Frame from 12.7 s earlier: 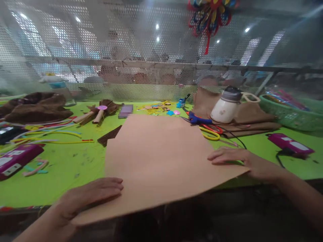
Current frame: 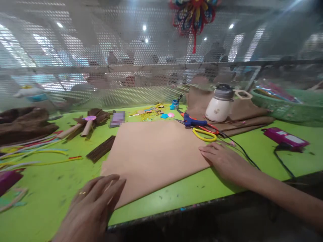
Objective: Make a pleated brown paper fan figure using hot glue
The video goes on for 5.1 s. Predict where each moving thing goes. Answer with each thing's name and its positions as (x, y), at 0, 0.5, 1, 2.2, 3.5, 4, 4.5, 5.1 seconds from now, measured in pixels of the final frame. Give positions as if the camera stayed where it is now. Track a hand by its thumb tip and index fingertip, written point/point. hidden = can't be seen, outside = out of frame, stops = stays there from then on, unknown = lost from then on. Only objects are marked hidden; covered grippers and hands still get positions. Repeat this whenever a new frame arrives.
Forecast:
large light brown paper sheet: (154, 155) (158, 155) (157, 158) (156, 162) (155, 161) (156, 166) stops
left hand: (114, 198)/(124, 183) (112, 204)/(142, 184) (129, 205)/(141, 200) (166, 208)/(158, 198) (177, 219)/(160, 196) (185, 234)/(161, 206) outside/(128, 213) outside/(100, 225)
right hand: (214, 158)/(201, 156) (212, 158)/(206, 158) (207, 160)/(208, 162) (175, 211)/(162, 197) (224, 181)/(212, 165) (187, 213)/(178, 191) (183, 210)/(175, 190) (182, 205)/(177, 187)

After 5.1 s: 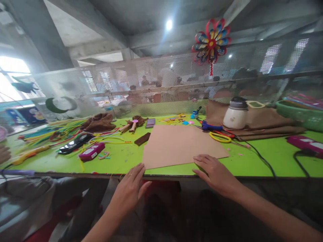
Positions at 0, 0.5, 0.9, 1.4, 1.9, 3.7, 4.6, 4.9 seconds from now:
large light brown paper sheet: (179, 145) (178, 144) (178, 140) (173, 141) stops
orange-handled scissors: (219, 132) (219, 132) (219, 132) (219, 132) (215, 129) hidden (229, 137) (244, 149)
left hand: (149, 183)/(147, 168) (146, 179)/(147, 167) (170, 155)/(166, 160) (204, 153)/(201, 156) (202, 152)/(199, 157) (201, 153)/(199, 157) stops
right hand: (195, 171)/(193, 162) (222, 159)/(219, 154) (224, 157)/(220, 155) (223, 136)/(222, 141) (215, 128)/(217, 127) unknown

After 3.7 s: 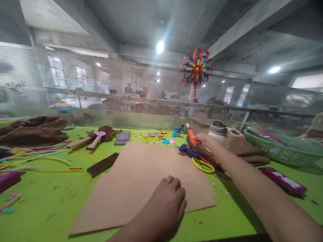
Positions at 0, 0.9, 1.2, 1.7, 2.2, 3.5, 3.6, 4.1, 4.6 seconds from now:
large light brown paper sheet: (146, 176) (147, 176) (149, 178) (152, 181) (152, 181) (155, 182) stops
orange-handled scissors: hidden (222, 176) (240, 195) (254, 217) outside outside outside outside outside
left hand: (188, 200)/(184, 204) (187, 198)/(183, 199) (188, 204)/(185, 201) (192, 222)/(193, 220) (188, 216)/(188, 213) (190, 217)/(195, 212) (191, 217)/(196, 212) stops

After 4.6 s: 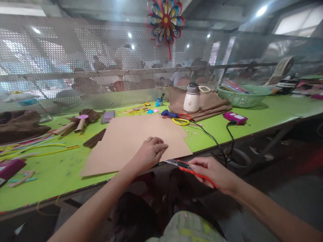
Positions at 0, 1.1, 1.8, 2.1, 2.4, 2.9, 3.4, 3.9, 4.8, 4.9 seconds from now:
large light brown paper sheet: (139, 138) (152, 138) (151, 139) (151, 139) (151, 139) (151, 140) (153, 142) stops
orange-handled scissors: (189, 169) (206, 168) (192, 175) (187, 178) (179, 182) (168, 185) (163, 186) (161, 189) (142, 195) (139, 195)
left hand: (166, 150)/(170, 148) (156, 158)/(162, 155) unknown
right hand: (191, 166)/(187, 170) (206, 165)/(200, 168) (195, 172)/(191, 177) (189, 174)/(186, 178) (181, 177)/(178, 182) (168, 181)/(166, 186) (164, 182)/(163, 187) (161, 185)/(160, 189) (141, 191)/(142, 196) (140, 191)/(141, 197)

